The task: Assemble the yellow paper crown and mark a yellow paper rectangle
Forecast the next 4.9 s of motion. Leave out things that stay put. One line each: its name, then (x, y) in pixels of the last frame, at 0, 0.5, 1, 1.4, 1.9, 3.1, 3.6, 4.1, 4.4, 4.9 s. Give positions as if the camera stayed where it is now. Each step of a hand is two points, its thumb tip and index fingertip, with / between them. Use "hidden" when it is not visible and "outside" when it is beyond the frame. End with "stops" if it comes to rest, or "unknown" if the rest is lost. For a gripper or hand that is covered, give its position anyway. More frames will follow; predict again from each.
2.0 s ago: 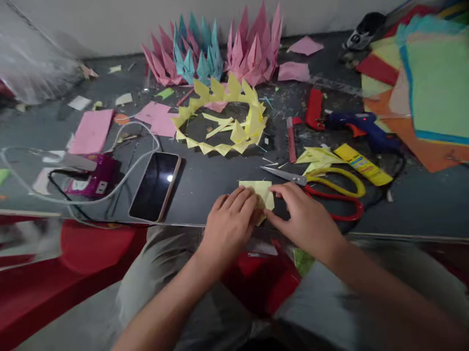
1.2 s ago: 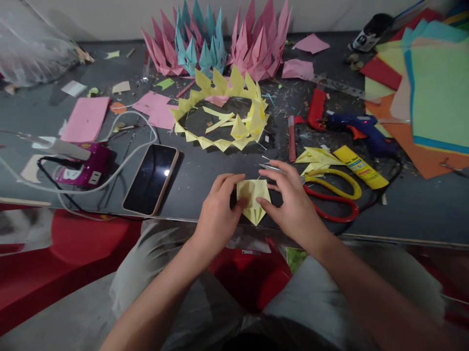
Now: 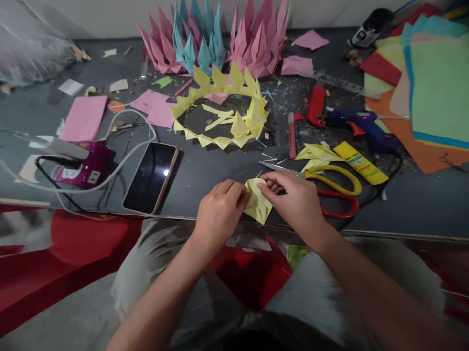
small folded yellow paper: (256, 200) (257, 203) (258, 206) (257, 207) (258, 207) (261, 211) (262, 205) (257, 208) (256, 210) (259, 206)
left hand: (244, 193)/(243, 197) (244, 196)/(249, 197) (247, 203)/(252, 201) (247, 205)/(251, 204) (247, 204)/(250, 204) (261, 204)/(257, 197) (260, 205)/(256, 198) (262, 214)/(253, 197) (258, 222)/(248, 205) (261, 231)/(253, 201)
right hand: (262, 184)/(259, 182) (263, 194)/(252, 192) (262, 200)/(252, 201) (263, 201)/(252, 204) (263, 202)/(255, 203) (263, 199)/(259, 201) (262, 191)/(256, 189) (253, 191)/(248, 186) (255, 190)/(246, 185) (248, 192)/(251, 187)

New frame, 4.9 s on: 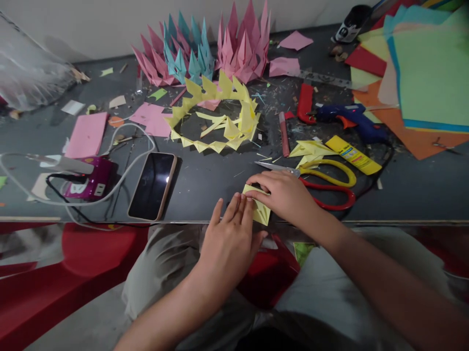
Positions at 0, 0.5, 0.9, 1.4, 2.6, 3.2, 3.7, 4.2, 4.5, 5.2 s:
small folded yellow paper: (257, 205) (257, 204) (257, 204) (257, 203) (260, 208) (260, 208) (263, 209) (263, 210) (263, 210) (268, 208)
left hand: (261, 229)/(252, 201) (242, 198)/(240, 187) (247, 193)/(258, 182) (240, 201)/(243, 194) (242, 201)/(247, 195) (244, 198)/(245, 199) (244, 202)/(245, 203) (249, 206)/(248, 207) (247, 202)/(247, 204) (245, 202)/(247, 204)
right hand: (246, 192)/(249, 188) (253, 188)/(250, 186) (270, 201)/(258, 188) (260, 188)/(253, 184) (250, 195)/(250, 195) (257, 197)/(253, 198) (263, 202)/(257, 205) (268, 202)/(256, 206) (268, 205)/(255, 205) (272, 191)/(264, 189)

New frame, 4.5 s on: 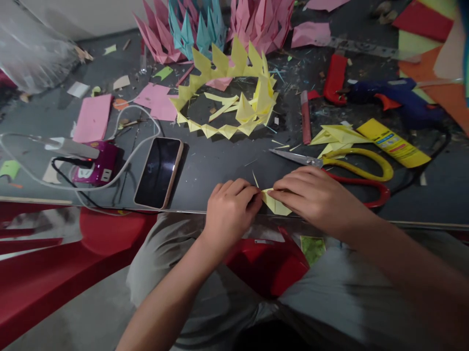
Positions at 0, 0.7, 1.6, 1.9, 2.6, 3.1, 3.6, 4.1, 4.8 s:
small folded yellow paper: (276, 203) (281, 201) (279, 202) (279, 201) (280, 206) (282, 200) (285, 200) (283, 181) (264, 173)
left hand: (258, 193)/(258, 196) (256, 193)/(258, 195) (259, 196)/(258, 197) (261, 195)/(257, 199) (267, 206)/(276, 191) (261, 201)/(271, 192) (264, 198)/(270, 194) (264, 177)/(271, 177) (249, 165)/(256, 164)
right hand: (282, 198)/(267, 197) (288, 182)/(278, 180) (289, 197)/(276, 196) (288, 198)/(276, 195) (284, 199)/(272, 196) (295, 186)/(290, 187) (300, 187)/(290, 185) (302, 163)/(293, 163) (282, 164)/(278, 161)

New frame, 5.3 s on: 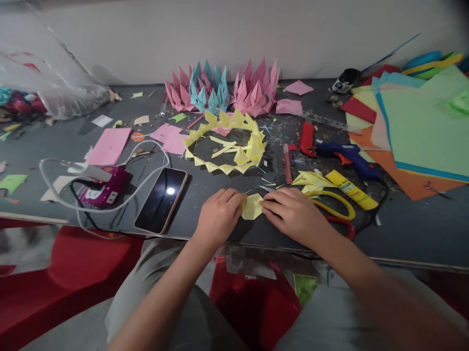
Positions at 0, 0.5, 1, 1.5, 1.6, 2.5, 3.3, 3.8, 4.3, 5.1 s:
left hand: (240, 201)/(244, 200) (241, 214)/(248, 205) (244, 218)/(246, 208) (243, 215)/(246, 210) (241, 214)/(245, 210) (241, 209)/(246, 208) (240, 210)/(245, 208) (239, 211)/(246, 209) (239, 210)/(245, 210) (240, 225)/(243, 217)
right hand: (263, 209)/(260, 206) (260, 208)/(254, 198) (255, 223)/(254, 198) (259, 214)/(253, 206) (258, 214)/(252, 206) (254, 213)/(252, 211) (251, 205)/(253, 208) (247, 202)/(253, 204) (247, 199)/(254, 203) (248, 200)/(253, 197)

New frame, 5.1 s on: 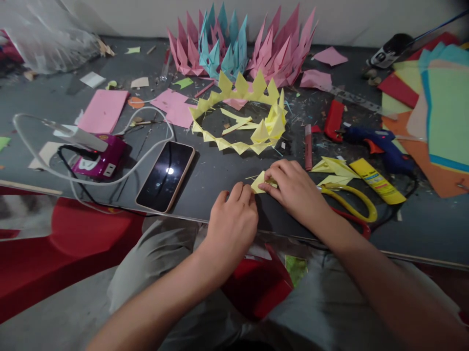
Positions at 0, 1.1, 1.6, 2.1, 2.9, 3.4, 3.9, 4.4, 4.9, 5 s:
small folded yellow paper: (262, 182) (264, 184) (267, 179) (262, 187) (256, 200) (258, 200) (258, 200) (266, 195) (268, 203) (270, 204)
scissors with yellow and red handles: (328, 196) (339, 193) (341, 193) (335, 194) stops
left hand: (250, 208)/(253, 200) (246, 207)/(250, 197) (282, 222)/(268, 187) (256, 192)/(260, 186) (242, 193)/(253, 190) (250, 190)/(246, 195) (252, 191)/(256, 186) (258, 197)/(257, 200) (263, 200)/(261, 207) (261, 200)/(263, 207)
right hand: (260, 183)/(265, 181) (272, 182)/(285, 188) (273, 182)/(280, 182) (269, 193)/(266, 194) (260, 206)/(273, 203) (263, 206)/(260, 190) (264, 206)/(258, 192) (270, 203)/(268, 200) (276, 195)/(284, 202) (274, 195)/(281, 198)

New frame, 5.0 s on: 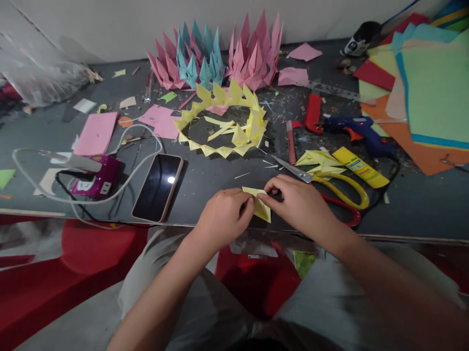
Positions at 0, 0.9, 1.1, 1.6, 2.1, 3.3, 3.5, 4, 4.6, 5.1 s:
left hand: (249, 201)/(252, 207) (249, 196)/(250, 200) (253, 198)/(250, 201) (255, 201)/(255, 201) (255, 203)/(256, 202) (254, 206)/(257, 200) (255, 206)/(258, 199) (253, 207)/(257, 203) (253, 209)/(253, 206) (255, 209)/(260, 203)
right hand: (261, 194)/(269, 196) (264, 202)/(258, 204) (263, 205)/(257, 201) (269, 205)/(264, 205) (268, 206)/(264, 207) (268, 223)/(267, 221) (267, 219)/(267, 219) (267, 212)/(266, 212) (275, 206)/(269, 199) (270, 207)/(267, 204)

